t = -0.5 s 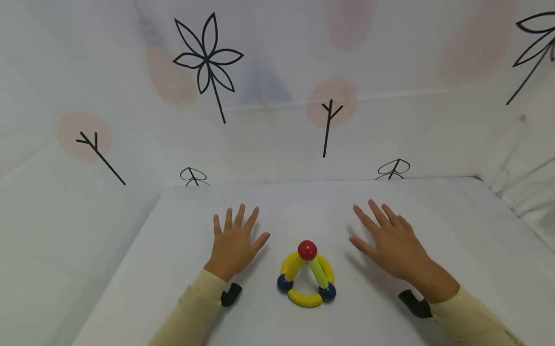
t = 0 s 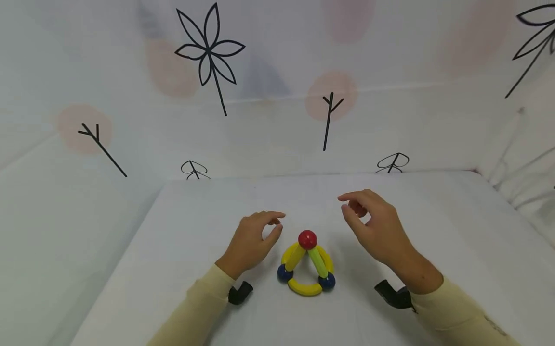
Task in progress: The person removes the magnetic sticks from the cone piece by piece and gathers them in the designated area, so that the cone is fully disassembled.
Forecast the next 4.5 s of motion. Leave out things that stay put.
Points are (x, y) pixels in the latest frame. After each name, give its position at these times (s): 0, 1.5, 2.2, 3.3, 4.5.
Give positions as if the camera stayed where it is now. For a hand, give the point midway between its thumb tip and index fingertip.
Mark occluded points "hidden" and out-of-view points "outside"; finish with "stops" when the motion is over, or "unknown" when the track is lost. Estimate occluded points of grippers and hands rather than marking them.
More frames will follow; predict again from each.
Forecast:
red ball: (307, 239) (308, 242) (306, 244) (334, 220) (331, 233)
left hand: (291, 222) (324, 248) (323, 253) (323, 248) (322, 247)
right hand: (348, 205) (311, 244) (308, 247) (337, 221) (337, 226)

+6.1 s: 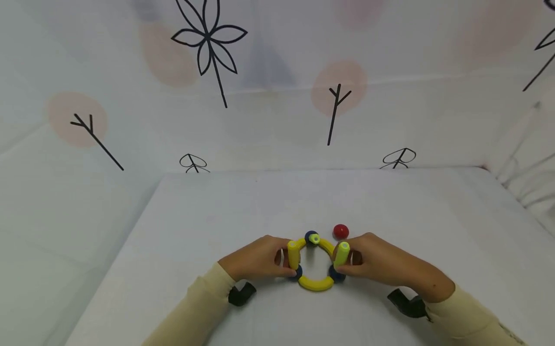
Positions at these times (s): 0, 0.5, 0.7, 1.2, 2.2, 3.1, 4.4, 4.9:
lime green straight stick: (342, 256) (355, 258) (356, 259) (362, 258) (367, 268) (372, 273) stops
yellow straight stick: (293, 256) (285, 254) (284, 255) (286, 253) (276, 268) stops
yellow curved stick: (300, 244) (302, 244) (302, 244) (304, 258) stops
left hand: (303, 272) (303, 269) (303, 268) (304, 260) (289, 273) (301, 247) (323, 239) (322, 239)
right hand: (344, 271) (351, 269) (353, 268) (362, 266) (366, 273) (352, 250) (326, 239) (323, 240)

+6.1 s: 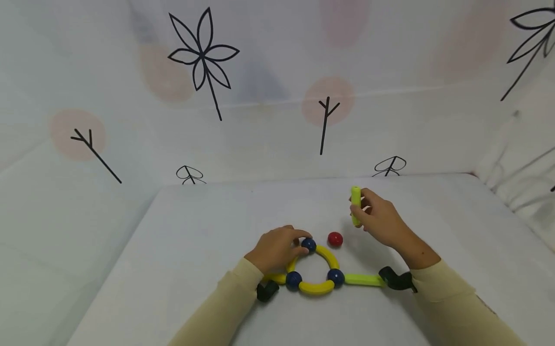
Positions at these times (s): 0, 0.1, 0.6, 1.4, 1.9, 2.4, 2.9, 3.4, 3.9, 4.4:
lime green straight stick: (365, 280) (365, 280) (365, 280) (365, 280) (365, 280) (365, 280) (358, 278) (351, 277) (348, 277) (359, 266)
lime green straight stick: (356, 207) (359, 209) (371, 219) stops
yellow straight stick: (273, 279) (273, 279) (273, 279) (273, 279) (273, 279) (273, 279) (265, 275) (258, 272) (258, 267) (257, 265)
dark blue ball: (336, 278) (336, 278) (336, 278) (336, 278) (336, 278) (336, 278) (336, 278) (329, 275) (327, 276) (324, 275)
yellow curved stick: (329, 256) (329, 256) (329, 256) (329, 256) (329, 256) (329, 256) (329, 256) (319, 247) stops
yellow curved stick: (291, 264) (291, 264) (291, 264) (291, 264) (291, 264) (291, 264) (292, 254) (293, 247) stops
left hand: (317, 248) (317, 247) (317, 248) (317, 247) (317, 248) (317, 247) (334, 260) (342, 278) (340, 280) (339, 281)
right hand: (358, 204) (360, 205) (375, 219) (376, 223) (375, 218) (350, 239) (357, 285) (352, 285) (350, 283) (357, 266)

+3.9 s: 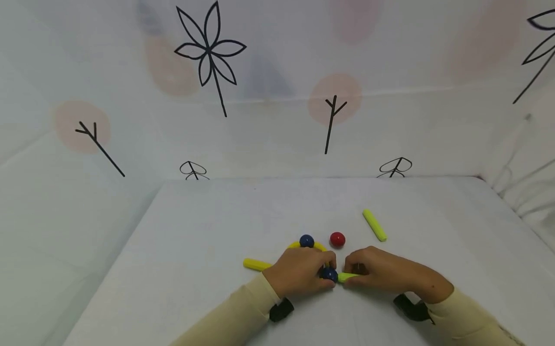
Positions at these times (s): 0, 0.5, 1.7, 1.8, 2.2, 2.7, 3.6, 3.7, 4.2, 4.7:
lime green straight stick: (350, 278) (362, 267) (384, 222) stops
yellow straight stick: (260, 265) (259, 263) (259, 263) (259, 263) (259, 256) (264, 244) (294, 240) (295, 240) stops
dark blue ball: (329, 276) (326, 276) (326, 276) (327, 276) (321, 285) (306, 296) (264, 299) stops
dark blue ball: (306, 241) (306, 241) (306, 241) (306, 241) (309, 246) (313, 254) (307, 292) stops
yellow curved stick: hidden hidden hidden hidden hidden (286, 290) (264, 273) (262, 279) stops
yellow curved stick: (321, 247) (320, 247) (320, 247) (320, 247) (322, 254) (320, 276) (287, 310) stops
yellow curved stick: (293, 246) (293, 245) (293, 245) (293, 245) (294, 247) (293, 251) (300, 269) stops
left hand: (342, 281) (340, 282) (340, 283) (340, 283) (334, 293) (310, 291) (283, 268) (285, 265) (292, 261) (294, 262)
right hand: (352, 284) (360, 268) (393, 223) (393, 223) (387, 220) (327, 260) (314, 298) (313, 294) (303, 247) (300, 251)

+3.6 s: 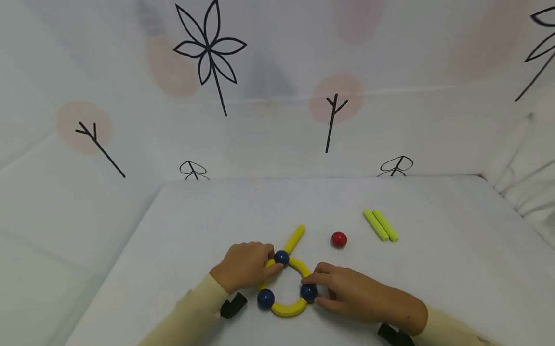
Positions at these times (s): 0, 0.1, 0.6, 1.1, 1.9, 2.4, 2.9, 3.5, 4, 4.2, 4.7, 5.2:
yellow straight stick: (295, 239) (296, 240) (295, 241) (298, 243) (293, 233) (297, 222) (354, 182) (390, 202) (392, 217) (390, 217) stops
left hand: (284, 268) (287, 265) (294, 261) (295, 262) (295, 263) (295, 264) (296, 261) stops
right hand: (315, 297) (314, 293) (304, 246) (302, 250) (294, 242) (300, 230) (355, 190) (397, 202) (403, 218) (402, 219) (400, 217) (359, 228)

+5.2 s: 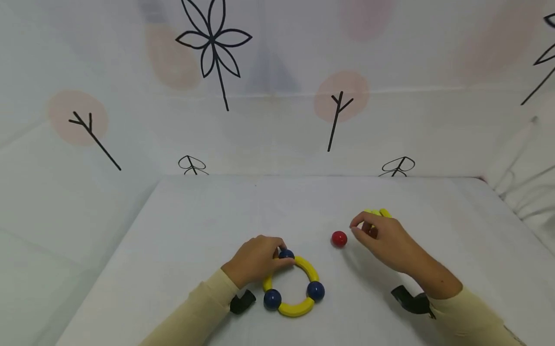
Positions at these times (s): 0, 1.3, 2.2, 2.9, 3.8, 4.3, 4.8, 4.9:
dark blue ball: (286, 257) (284, 269) hidden (275, 261) (292, 254) stops
dark blue ball: (272, 299) (293, 317) (282, 310) (280, 308) (277, 293) stops
dark blue ball: (316, 290) (321, 280) (328, 312) (326, 321) (312, 334) (311, 337) (311, 330) (312, 330)
yellow curved stick: (267, 281) (276, 301) (268, 295) (266, 291) (277, 270) stops
yellow curved stick: (297, 309) (317, 308) (304, 328) (300, 331) (285, 324) (284, 326) (284, 321) (285, 321)
yellow curved stick: (308, 266) (302, 266) (295, 257) (296, 257) (313, 258) (320, 266) (343, 264) (352, 263)
right hand: (360, 231) (323, 283) (333, 317) (332, 326) (323, 277) (330, 274) (356, 273) (364, 273)

